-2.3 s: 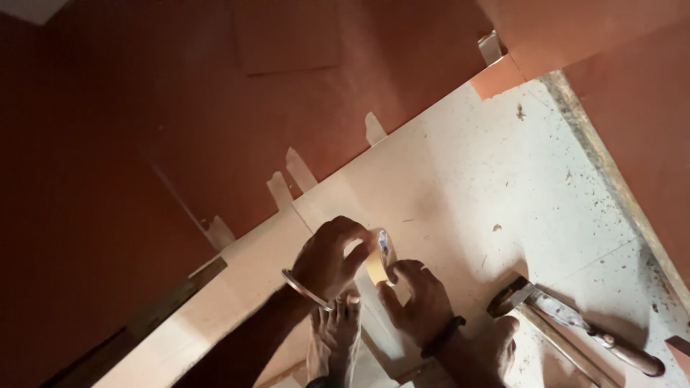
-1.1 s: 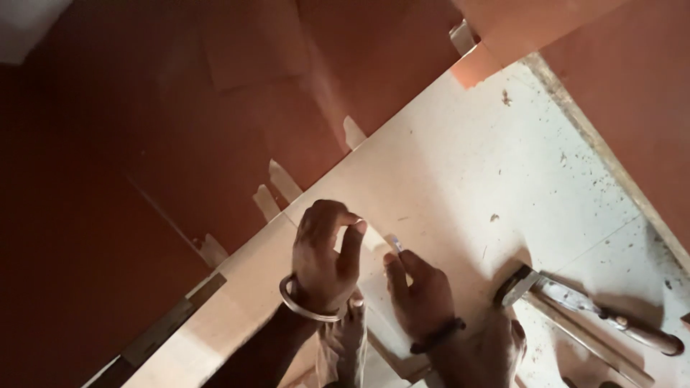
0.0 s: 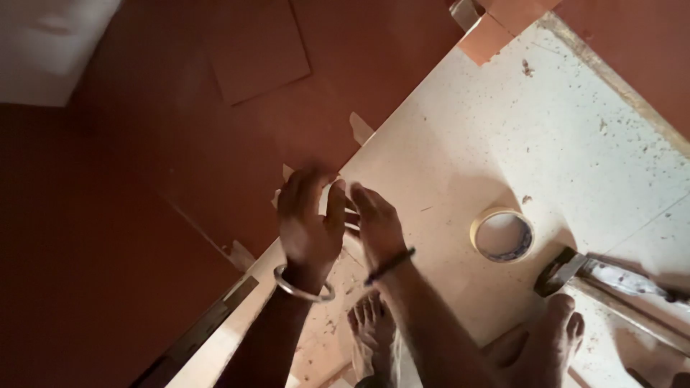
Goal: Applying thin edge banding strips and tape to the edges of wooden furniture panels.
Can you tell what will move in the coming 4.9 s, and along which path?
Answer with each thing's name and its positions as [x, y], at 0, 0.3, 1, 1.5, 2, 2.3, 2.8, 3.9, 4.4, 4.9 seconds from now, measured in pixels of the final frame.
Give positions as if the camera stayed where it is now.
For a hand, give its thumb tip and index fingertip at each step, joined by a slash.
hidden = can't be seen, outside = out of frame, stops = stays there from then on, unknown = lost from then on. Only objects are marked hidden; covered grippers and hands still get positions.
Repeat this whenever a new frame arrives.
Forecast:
strip of masking tape: [343, 188] [341, 175] [339, 166] [338, 162] [334, 164] [334, 161] [333, 161] [329, 147] [322, 141] [330, 160]
left hand: [337, 182]/[332, 177] [336, 173]/[336, 166] [329, 167]/[331, 161] [327, 163]/[326, 157] [326, 164]/[325, 158] [325, 163]/[324, 157] [329, 159]/[324, 160] [325, 151]/[297, 140] [311, 132]/[245, 114] [428, 253]/[420, 245]
right hand: [356, 193]/[349, 190] [349, 173]/[344, 177] [341, 170]/[331, 173] [352, 173]/[343, 172] [351, 176]/[345, 171] [345, 168]/[337, 163] [339, 167]/[330, 166] [334, 158]/[338, 173] [333, 152]/[343, 170] [466, 236]/[493, 229]

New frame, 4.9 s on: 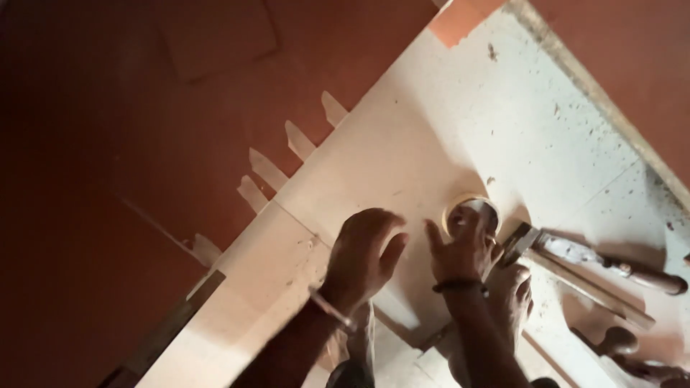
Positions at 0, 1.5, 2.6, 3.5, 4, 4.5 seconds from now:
roll of masking tape: [470, 218] [413, 121] [344, 126] [341, 128] hidden hidden
strip of masking tape: hidden [379, 79] [359, 69] hidden hidden hidden
left hand: [401, 236]/[394, 227] [335, 47]/[326, 44] [341, 65]/[339, 46] [357, 79]/[380, 24] [379, 60]/[414, 19] [377, 61]/[419, 26]
right hand: [436, 217]/[461, 209] [389, 108]/[389, 127] [342, 86]/[343, 107] [329, 98]/[326, 110] [337, 99]/[332, 103] [344, 92]/[336, 107]

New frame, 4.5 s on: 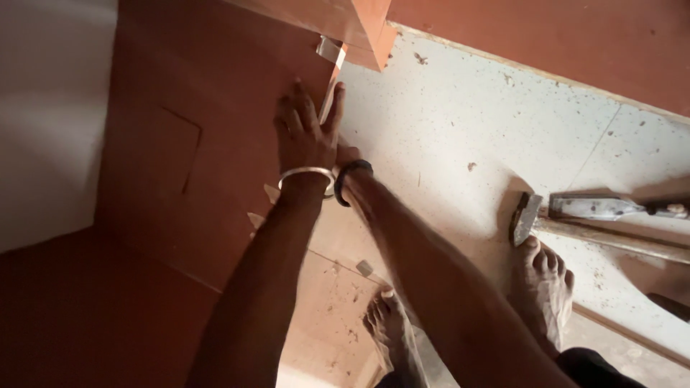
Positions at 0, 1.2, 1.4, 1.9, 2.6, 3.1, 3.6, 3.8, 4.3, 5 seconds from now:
roll of masking tape: hidden [401, 208] [401, 208] [401, 208] [401, 208] [401, 202] [385, 205] [392, 202] [396, 196] [433, 209]
strip of masking tape: hidden hidden hidden hidden hidden hidden hidden [372, 191] [360, 186] [352, 172]
left hand: [321, 118]/[336, 82] [294, 162]/[270, 119] [290, 164]/[270, 122] [288, 166]/[283, 126] [294, 168]/[272, 125] [321, 173]/[312, 139] [374, 197]/[368, 190] [360, 187]/[352, 188] [316, 180]/[312, 184] [309, 171]/[315, 170]
right hand: [320, 144]/[320, 157] [312, 145]/[312, 148] [311, 137]/[311, 149] [321, 162]/[329, 145] [322, 179]/[325, 154] [395, 230]/[397, 223] [395, 226]/[397, 213] [383, 208]/[389, 209] [394, 188]/[397, 197] [387, 188]/[395, 175]

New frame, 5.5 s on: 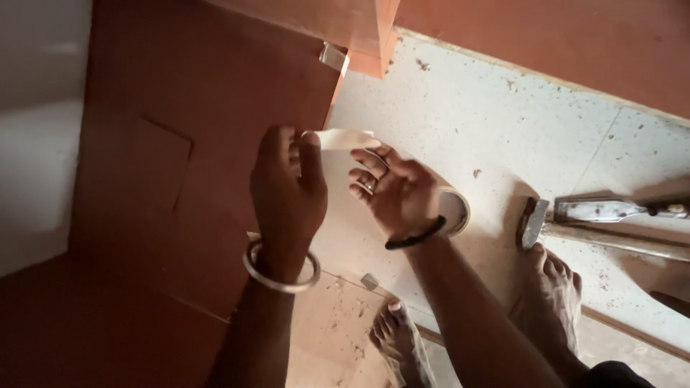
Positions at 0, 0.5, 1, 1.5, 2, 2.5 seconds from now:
strip of masking tape: [343, 139] [322, 110] [312, 105] [335, 109] [324, 106] [320, 104]
left hand: [311, 134]/[305, 133] [311, 98]/[304, 97] [281, 86]/[275, 85] [320, 102]/[311, 100] [310, 95]/[303, 97] [303, 89]/[295, 94]
right hand: [385, 160]/[369, 149] [336, 116]/[330, 123] [347, 133]/[345, 135] [341, 113]/[330, 114] [336, 118]/[331, 122] [333, 107]/[326, 116]

